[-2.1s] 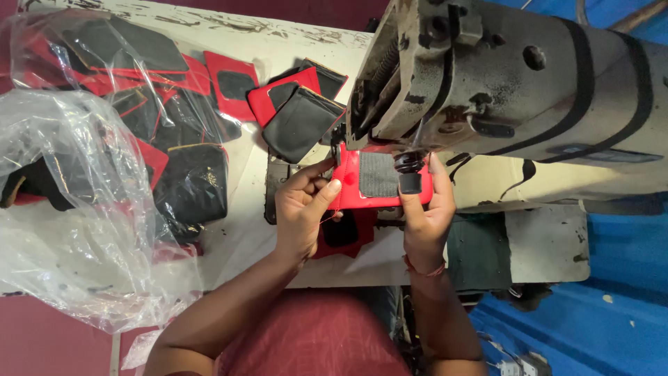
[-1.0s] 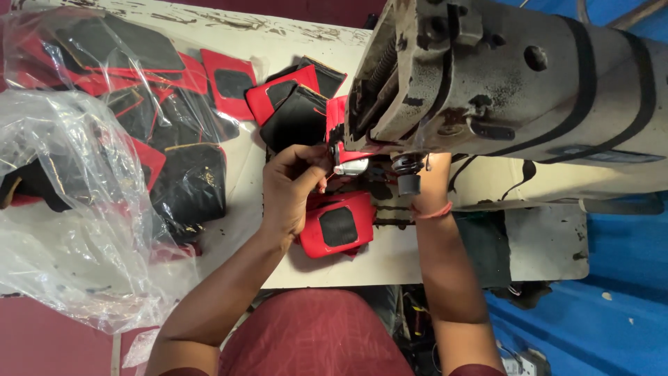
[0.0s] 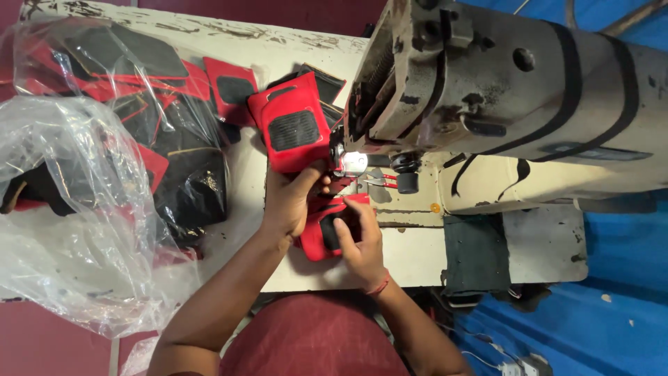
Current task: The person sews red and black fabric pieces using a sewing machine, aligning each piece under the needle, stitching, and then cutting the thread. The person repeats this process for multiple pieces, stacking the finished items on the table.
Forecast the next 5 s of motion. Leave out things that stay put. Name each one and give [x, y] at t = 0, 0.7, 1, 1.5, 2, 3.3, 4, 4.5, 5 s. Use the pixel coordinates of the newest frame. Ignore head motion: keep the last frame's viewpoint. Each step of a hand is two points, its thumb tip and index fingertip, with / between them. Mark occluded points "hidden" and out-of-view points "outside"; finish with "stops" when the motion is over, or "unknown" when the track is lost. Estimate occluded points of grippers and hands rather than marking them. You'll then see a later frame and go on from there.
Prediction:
red pouch with black patch: [293, 127] [299, 129] [299, 207] [294, 202] [306, 191] [305, 150] [302, 110] [299, 124] [299, 124]
left hand: [317, 167]/[311, 150] [279, 136]/[293, 134] [316, 228]/[308, 200] [281, 206]/[262, 178] [294, 202]/[268, 174] [292, 167]/[280, 148] [287, 109]/[264, 80] [304, 202]/[294, 177] [347, 299]/[347, 279]
right hand: [341, 220]/[349, 198] [337, 224]/[339, 208] [350, 226]/[359, 193] [333, 224]/[341, 192] [358, 208]/[360, 181] unknown

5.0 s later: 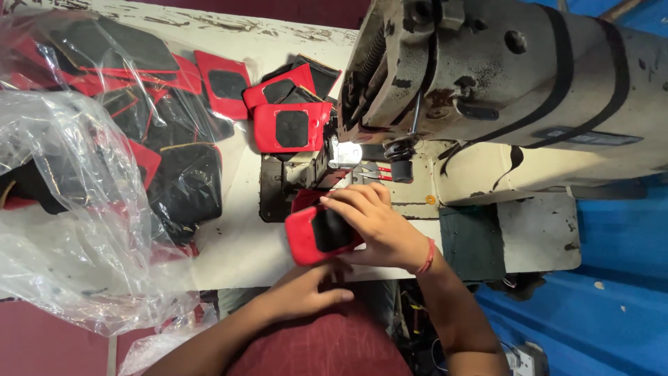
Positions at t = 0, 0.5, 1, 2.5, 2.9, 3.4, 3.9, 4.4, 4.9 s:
red pouch with black patch: [291, 127] [291, 127] [291, 127] [306, 107] [312, 106] [309, 107] [284, 125] [291, 130] [306, 139]
red pouch with black patch: [325, 231] [275, 187] [286, 152] [286, 152] [286, 152] [286, 152] [286, 152] [283, 153] [288, 178]
red-handled thread snips: [383, 173] [383, 173] [383, 173] hidden hidden [362, 147] [365, 153] [368, 159] [407, 192]
left hand: [346, 298]/[345, 278] [301, 197]/[311, 194] [303, 168]/[315, 166] [309, 125]/[303, 91] [311, 140]/[309, 109] [312, 142]/[305, 101] [298, 129]/[296, 108] [278, 121]/[291, 117] [263, 179]/[283, 134]
right hand: [344, 255]/[323, 200] [323, 252]/[328, 200] [359, 222]/[367, 199] [378, 154]/[384, 146] [364, 150]/[370, 147] [361, 150]/[390, 138] [364, 156]/[369, 142] [367, 166]/[368, 152] [621, 210]/[624, 202]

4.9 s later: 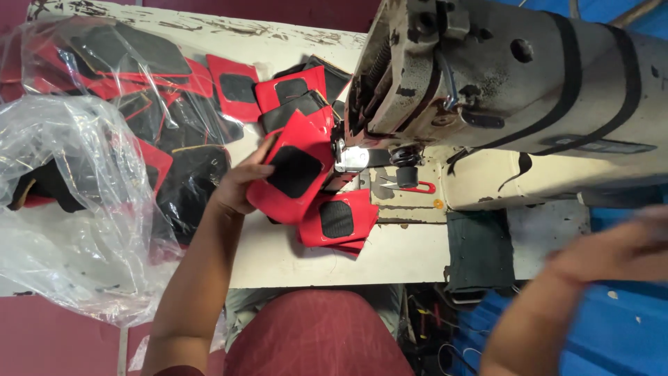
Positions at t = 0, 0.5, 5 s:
red pouch with black patch: [293, 170] [314, 196] [314, 192]
left hand: [269, 172]/[290, 129] [315, 182]/[308, 147] [315, 179]/[312, 156]
right hand: [629, 209]/[633, 201] outside unknown

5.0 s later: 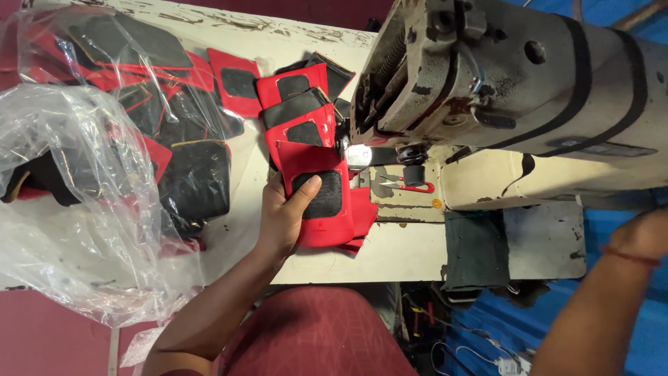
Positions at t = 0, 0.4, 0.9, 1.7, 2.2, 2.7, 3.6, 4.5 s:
red pouch with black patch: [316, 194] [312, 197] [311, 197] [313, 193] [376, 179] [376, 181] [355, 153] [341, 121]
left hand: [315, 180]/[311, 156] [310, 181]/[315, 165] [310, 180]/[313, 164] [307, 174]/[311, 157] [326, 192]/[330, 173] [335, 200]/[330, 171] [325, 166]/[324, 152] [327, 140]/[327, 127]

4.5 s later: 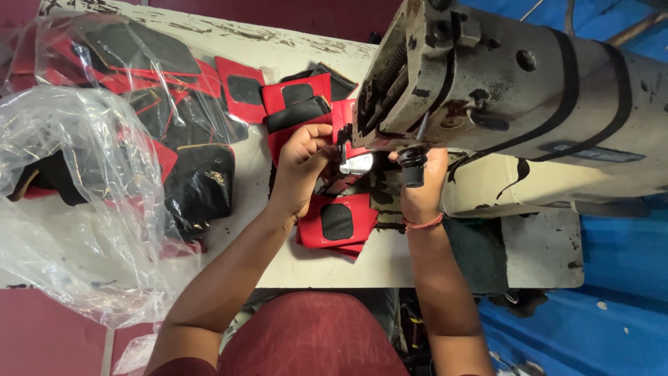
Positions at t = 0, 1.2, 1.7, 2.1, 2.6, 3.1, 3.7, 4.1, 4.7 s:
red pouch with black patch: [347, 125] [313, 115] [312, 120] [303, 202] [304, 195] [302, 168] [300, 144] [300, 153] [352, 203]
left hand: [333, 143]/[333, 131] [321, 149]/[333, 157] [294, 137]/[309, 141] [326, 221]/[335, 226] [322, 211]/[324, 210] [319, 184]/[319, 187] [310, 159]/[316, 161] [268, 167]/[261, 143] [326, 255]/[323, 240]
right hand: [403, 147]/[412, 131] [337, 225]/[340, 209] [340, 228]/[341, 216] [343, 230]/[345, 219] [343, 244]/[348, 231] [343, 242]/[348, 228] [343, 239]/[348, 228] [345, 241]/[349, 230] [383, 240]/[397, 205]

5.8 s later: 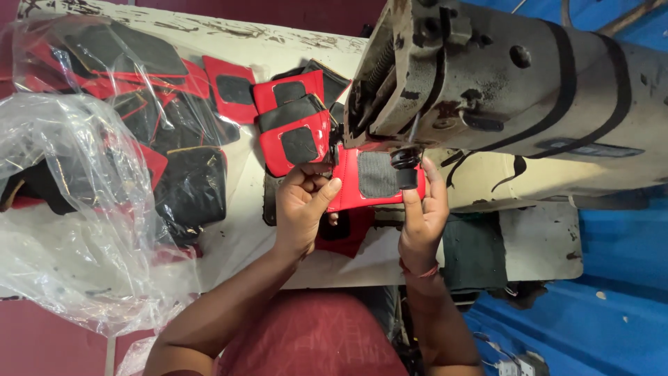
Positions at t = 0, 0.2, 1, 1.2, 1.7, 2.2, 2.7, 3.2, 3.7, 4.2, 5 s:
red pouch with black patch: [377, 175] [377, 175] [375, 172] [376, 170] [373, 159] [358, 150] [350, 144] [330, 126] [332, 99] [328, 101] [310, 121]
left hand: [335, 183]/[332, 170] [332, 187]/[330, 174] [329, 185]/[329, 172] [329, 186]/[329, 172] [328, 170]/[317, 163] [325, 153]/[318, 147] [329, 148]/[322, 141] [318, 133]/[342, 135] [308, 99]/[303, 106] [323, 120]/[333, 110] [307, 150]/[317, 154]
right hand: [409, 187]/[424, 159] [409, 185]/[425, 156] [408, 184]/[424, 153] [410, 176]/[423, 148] [408, 157]/[410, 142] [401, 149]/[406, 146] [403, 131]/[398, 119] [387, 124]/[367, 126] [375, 127]/[371, 116] [378, 120]/[371, 114] [353, 210]/[359, 194]

